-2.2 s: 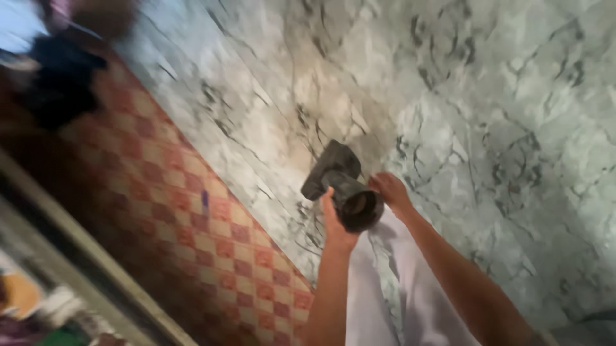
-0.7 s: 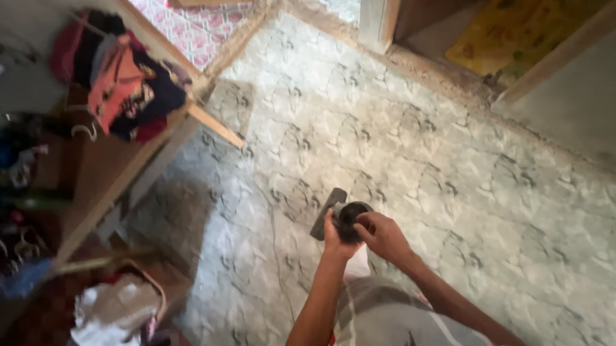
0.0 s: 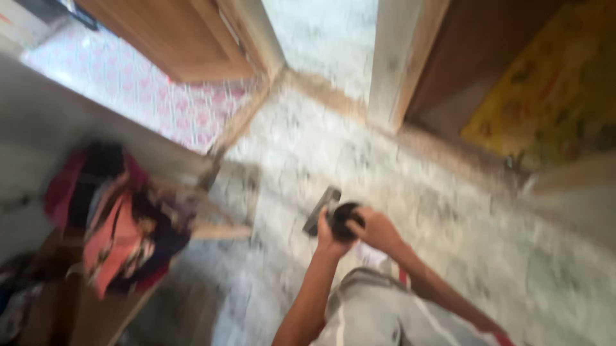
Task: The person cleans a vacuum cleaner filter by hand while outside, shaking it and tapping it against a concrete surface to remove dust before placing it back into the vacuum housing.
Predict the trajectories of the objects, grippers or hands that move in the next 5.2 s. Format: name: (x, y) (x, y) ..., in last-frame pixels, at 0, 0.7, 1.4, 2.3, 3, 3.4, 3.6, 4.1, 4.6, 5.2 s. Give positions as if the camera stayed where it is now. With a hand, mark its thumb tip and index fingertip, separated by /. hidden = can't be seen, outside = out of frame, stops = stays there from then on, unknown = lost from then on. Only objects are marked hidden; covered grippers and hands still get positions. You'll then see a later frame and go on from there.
dark vacuum dust cup with floor nozzle: (334, 217) (288, 9) outside outside outside outside outside outside outside outside
left hand: (323, 210)/(350, 208) (281, 3)/(299, 3) outside outside outside outside outside outside outside outside
right hand: (349, 223)/(351, 213) outside outside outside outside outside outside outside outside outside

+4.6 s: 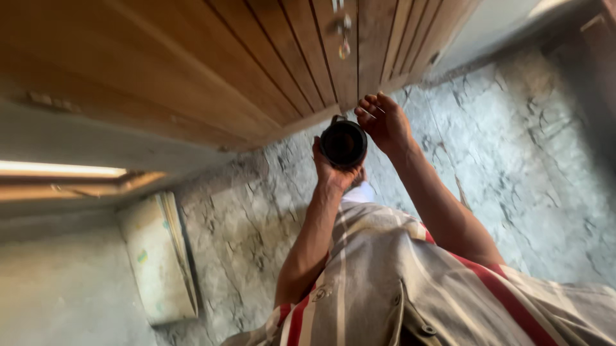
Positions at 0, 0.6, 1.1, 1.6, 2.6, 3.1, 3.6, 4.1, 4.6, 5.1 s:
dark vacuum dust cup with floor nozzle: (342, 141) (360, 67) (424, 72) (459, 78) (337, 101) (267, 59) outside outside outside outside
pleated cone vacuum filter: (343, 144) (362, 69) (424, 72) (459, 78) (340, 102) (270, 60) outside outside outside outside
wooden plank door with metal handle: (245, 62) outside outside (329, 52) (221, 280) stops
left hand: (315, 139)/(344, 131) (331, 66)/(361, 50) (397, 76)/(419, 59) (427, 83)/(452, 63) (319, 117)/(333, 94) (249, 71)/(265, 53) outside outside outside outside
right hand: (379, 91)/(373, 99) outside outside (444, 8)/(436, 22) (342, 57)/(340, 66) (272, 21)/(271, 29) outside outside outside outside

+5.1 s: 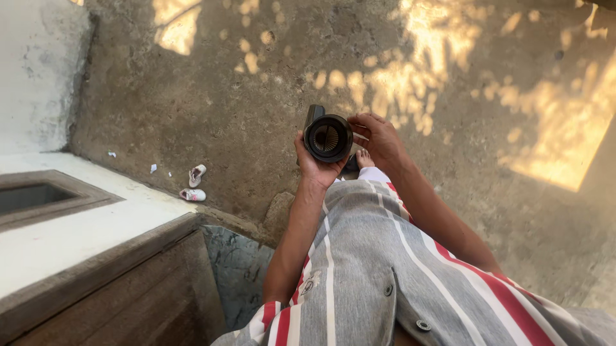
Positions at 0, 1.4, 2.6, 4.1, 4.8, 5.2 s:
dark vacuum dust cup with floor nozzle: (324, 135) (224, 139) outside outside outside outside
pleated cone vacuum filter: (327, 138) (232, 140) hidden outside outside outside
left hand: (296, 134)/(329, 125) (202, 145)/(231, 127) outside outside outside outside
right hand: (361, 113)/(353, 115) (238, 107)/(236, 112) outside outside outside outside

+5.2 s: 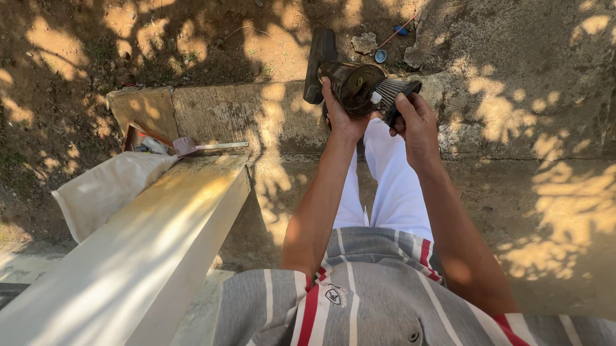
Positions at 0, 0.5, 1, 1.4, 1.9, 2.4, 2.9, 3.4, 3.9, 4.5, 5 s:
dark vacuum dust cup with floor nozzle: (339, 79) (354, 23) (345, 23) (352, 35) (346, 35) stops
pleated cone vacuum filter: (395, 98) (418, 24) (403, 21) (392, 38) (387, 39) (385, 33) (386, 32) (389, 31) (389, 33) (388, 33) (384, 39)
left hand: (323, 81)/(357, 72) (373, 27)/(372, 27) (366, 29)/(350, 24) (371, 39)/(365, 32) (367, 40)/(361, 34) (362, 45)/(357, 39) (365, 45)/(361, 42) (365, 46)/(361, 41) (366, 45)/(361, 40) (366, 46)/(361, 40) (366, 44)/(357, 37)
right hand: (402, 96)/(394, 100) (422, 25)/(419, 34) (405, 18)/(402, 23) (393, 36)/(390, 39) (382, 42)/(387, 38) (378, 42)/(386, 29) (380, 42)/(389, 30) (381, 42)/(391, 32) (381, 43)/(391, 32) (388, 38)/(387, 35) (381, 39)/(386, 38)

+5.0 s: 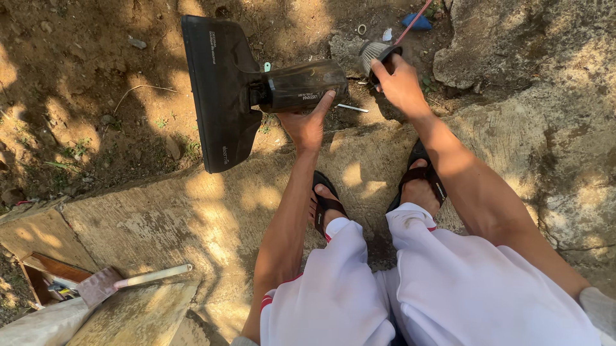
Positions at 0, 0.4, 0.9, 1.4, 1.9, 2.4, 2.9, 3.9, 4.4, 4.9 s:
dark vacuum dust cup with floor nozzle: (265, 91) (266, 90) (262, 91) (261, 92) (261, 95) (257, 96) stops
pleated cone vacuum filter: (381, 60) (393, 34) (389, 40) (386, 48) (358, 42) (357, 37) (356, 36) (345, 41) (349, 42) (352, 45)
right hand: (373, 60)/(383, 54) (379, 59)/(395, 39) (374, 67)/(394, 43) (400, 57)/(390, 58) (374, 49)/(373, 53) (372, 44)/(370, 50) (372, 46)/(371, 52) (365, 52)/(363, 54) (368, 56)/(366, 58) (371, 56)/(369, 60)

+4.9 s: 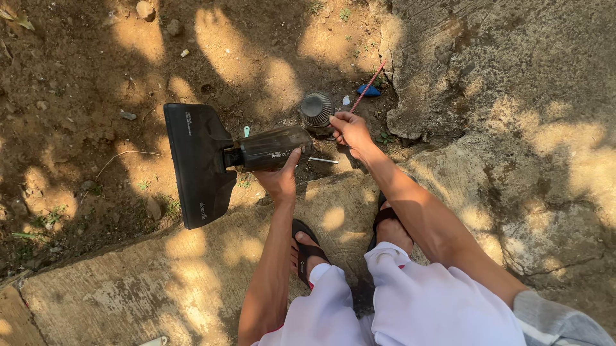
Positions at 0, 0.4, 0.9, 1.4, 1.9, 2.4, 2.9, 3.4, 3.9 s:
dark vacuum dust cup with floor nozzle: (237, 156) (234, 152) (227, 147) (223, 149) (223, 148) (222, 142) (245, 138) (264, 143) (266, 147)
pleated cone vacuum filter: (317, 111) (313, 114) (320, 115) (320, 108) (326, 103) (326, 108) (327, 113) (317, 119) (323, 111)
left hand: (296, 151)/(267, 144) (296, 148)/(276, 141) (287, 143)/(250, 138) (281, 140)/(247, 138) (281, 142)/(244, 141) (269, 142)/(245, 145) (274, 159)/(267, 154) (280, 170)/(283, 163) (276, 168)/(284, 165)

